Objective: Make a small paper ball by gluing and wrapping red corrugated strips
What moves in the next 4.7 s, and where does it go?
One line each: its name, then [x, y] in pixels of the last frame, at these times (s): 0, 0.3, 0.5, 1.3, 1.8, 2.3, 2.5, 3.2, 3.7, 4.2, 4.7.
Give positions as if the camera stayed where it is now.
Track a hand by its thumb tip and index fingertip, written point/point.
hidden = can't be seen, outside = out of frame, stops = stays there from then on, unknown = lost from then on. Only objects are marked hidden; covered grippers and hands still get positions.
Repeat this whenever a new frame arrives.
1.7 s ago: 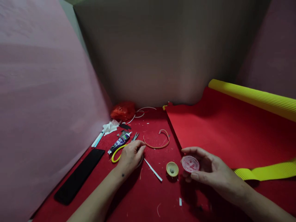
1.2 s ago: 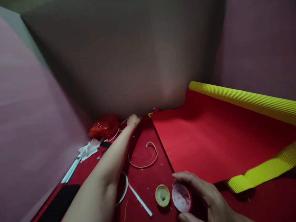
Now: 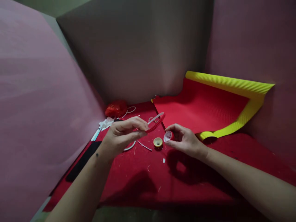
red coiled paper dome: [169, 137] [171, 137] [170, 138] [171, 135] [171, 135] [168, 141] [168, 144] [168, 148] [168, 148] [166, 153] [169, 153]
red corrugated strip with white backing: [156, 122] [171, 142] [171, 143] [172, 135] [130, 105] [125, 102] [130, 107] [140, 110] [132, 106] [134, 105] [134, 105]
left hand: [145, 133]/[147, 132] [156, 153]/[161, 157] [157, 154]/[160, 157] [156, 148]/[157, 150] [126, 106]/[128, 105] [126, 101]/[125, 102] [131, 107]/[130, 106] [132, 113]/[131, 113] [126, 107]/[124, 107] [145, 129]/[146, 124] [160, 150]/[160, 132]
right hand: [165, 142]/[166, 132] [167, 143]/[165, 134] [166, 145]/[164, 135] [170, 137]/[168, 129] [169, 138]/[167, 130] [166, 144]/[163, 137] [165, 148]/[163, 140] [167, 152]/[161, 145] [167, 153]/[163, 146] [168, 158]/[166, 153] [167, 154]/[166, 150]

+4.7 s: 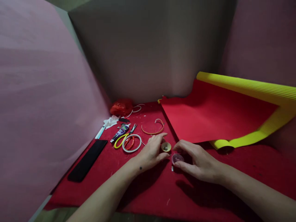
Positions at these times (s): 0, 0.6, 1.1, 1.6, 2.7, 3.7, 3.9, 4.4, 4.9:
red coiled paper dome: [178, 160] [176, 160] [176, 160] [176, 160] [176, 160] [177, 148] [178, 147] [176, 145] [166, 141]
yellow coiled paper dome: [166, 147] [161, 144] [159, 142] [166, 118] [172, 118] stops
red corrugated paper sheet: [213, 114] [216, 106] [204, 102] [214, 104] [215, 106] stops
left hand: [167, 155]/[167, 136] [163, 151]/[163, 135] [160, 146]/[161, 131] [169, 118]/[167, 112] [175, 143]/[176, 127] [182, 156]/[180, 147] [183, 155]/[181, 147] [180, 155]/[178, 144] [171, 150]/[169, 139]
right hand: [176, 161]/[175, 157] [202, 120]/[199, 120] [223, 105]/[217, 107] [208, 118]/[209, 125] [206, 120]/[210, 128] [208, 120]/[208, 125] [207, 121]/[209, 127] [205, 122]/[209, 129] [199, 126]/[200, 126]

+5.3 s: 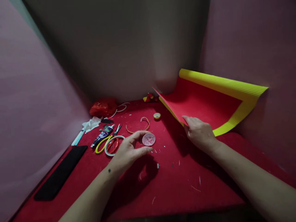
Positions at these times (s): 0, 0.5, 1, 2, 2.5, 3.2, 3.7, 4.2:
red coiled paper dome: [148, 139] [146, 138] [148, 141] [150, 139] [154, 137] [154, 140] [156, 138] [155, 138]
red corrugated paper sheet: [197, 105] [191, 109] stops
purple glue tube: [102, 136] [102, 136] [102, 136] [114, 139] [125, 142] [132, 145] [131, 148] [130, 148]
right hand: [186, 124]/[183, 120] [181, 136]/[176, 119] [149, 148]/[148, 129] [152, 140]/[149, 134] [158, 132]/[153, 134] [157, 135]/[154, 136] [158, 134]/[155, 135] [158, 135]/[155, 134]

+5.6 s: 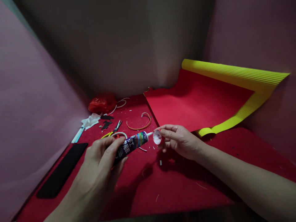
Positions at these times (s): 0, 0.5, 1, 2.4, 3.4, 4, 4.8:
purple glue tube: [132, 144] [135, 144] [137, 145] [141, 146] [141, 148] [140, 150] [140, 151]
left hand: [121, 155]/[125, 138] [126, 152]/[131, 138] [126, 155]/[130, 139] [128, 155]/[131, 140] [129, 158]/[132, 141] [127, 160]/[132, 143] [126, 161]/[131, 144]
right hand: [160, 132]/[158, 135] [161, 129]/[160, 138] [161, 127]/[159, 142] [161, 133]/[158, 128] stops

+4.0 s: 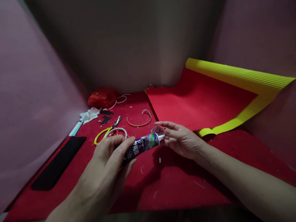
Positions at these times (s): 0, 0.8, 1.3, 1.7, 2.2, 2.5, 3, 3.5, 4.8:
purple glue tube: [142, 146] [142, 147] [141, 148] [139, 148] [136, 148] [134, 149] [130, 149] [130, 150] [133, 148]
left hand: [128, 155]/[134, 138] [127, 156]/[133, 139] [124, 157]/[132, 139] [124, 158]/[131, 140] [126, 161]/[132, 141] [126, 163]/[129, 142] [122, 159]/[123, 148] [124, 158]/[124, 149] [128, 161]/[127, 148]

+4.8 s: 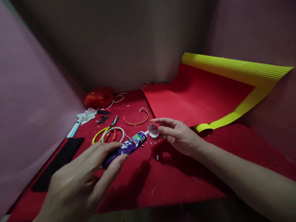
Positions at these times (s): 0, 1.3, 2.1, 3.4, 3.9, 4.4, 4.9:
red coiled paper dome: [154, 130] [154, 132] [155, 132] [155, 132] [152, 133] [151, 139] [155, 131]
purple glue tube: [127, 147] [128, 146] [130, 148] [120, 145] [108, 126] [103, 119] [94, 122]
left hand: [121, 160]/[121, 148] [121, 158]/[121, 142] [123, 161]/[124, 144] [110, 155]/[113, 140] unknown
right hand: [158, 128]/[154, 121] [158, 127]/[153, 124] [158, 127]/[152, 126] [157, 127]/[153, 126] [157, 130]/[152, 124] [153, 136]/[149, 132] [157, 132]/[151, 122]

